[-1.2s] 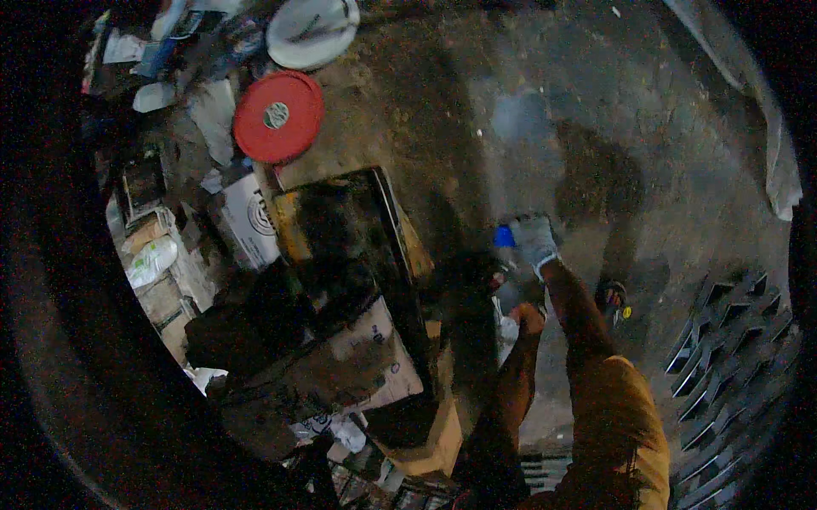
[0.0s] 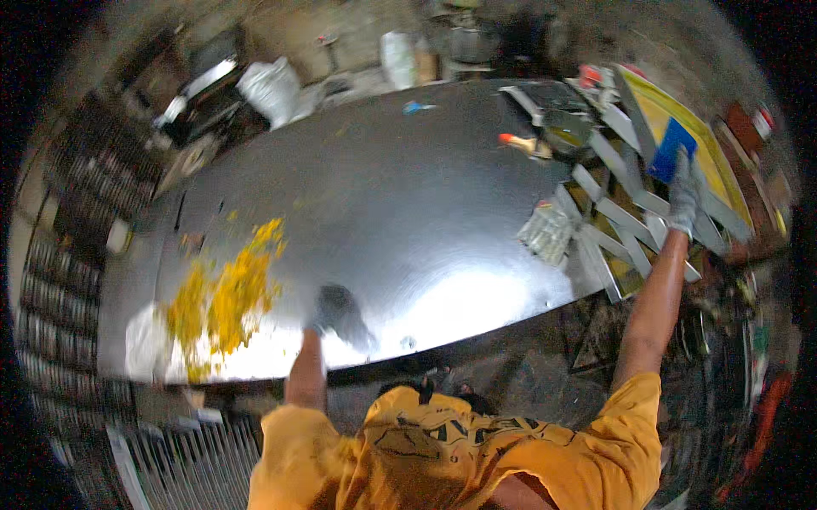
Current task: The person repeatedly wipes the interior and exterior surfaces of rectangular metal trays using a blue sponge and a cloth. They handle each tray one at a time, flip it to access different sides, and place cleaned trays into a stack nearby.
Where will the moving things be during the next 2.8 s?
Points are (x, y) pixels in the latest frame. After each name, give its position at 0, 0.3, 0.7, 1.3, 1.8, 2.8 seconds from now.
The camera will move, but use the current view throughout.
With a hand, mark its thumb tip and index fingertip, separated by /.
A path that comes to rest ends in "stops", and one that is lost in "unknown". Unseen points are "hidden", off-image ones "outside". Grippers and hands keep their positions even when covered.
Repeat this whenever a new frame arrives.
blue plastic scraper: (671, 150) (701, 225) (729, 234) (530, 173) (413, 270) (353, 323)
rectangular metal tray with yellow residue: (683, 147) (660, 156) (546, 127) (390, 169) (358, 212) (365, 203)
left hand: (347, 303)/(339, 296) (343, 310)/(325, 297) (322, 311)/(310, 299) (296, 229)/(297, 222) (314, 229)/(313, 224) (313, 256)/(303, 249)
right hand: (676, 172)/(679, 149) (699, 226)/(706, 219) (698, 220)/(697, 192) (467, 207)/(475, 191) (417, 267)/(423, 254) (338, 296)/(345, 296)

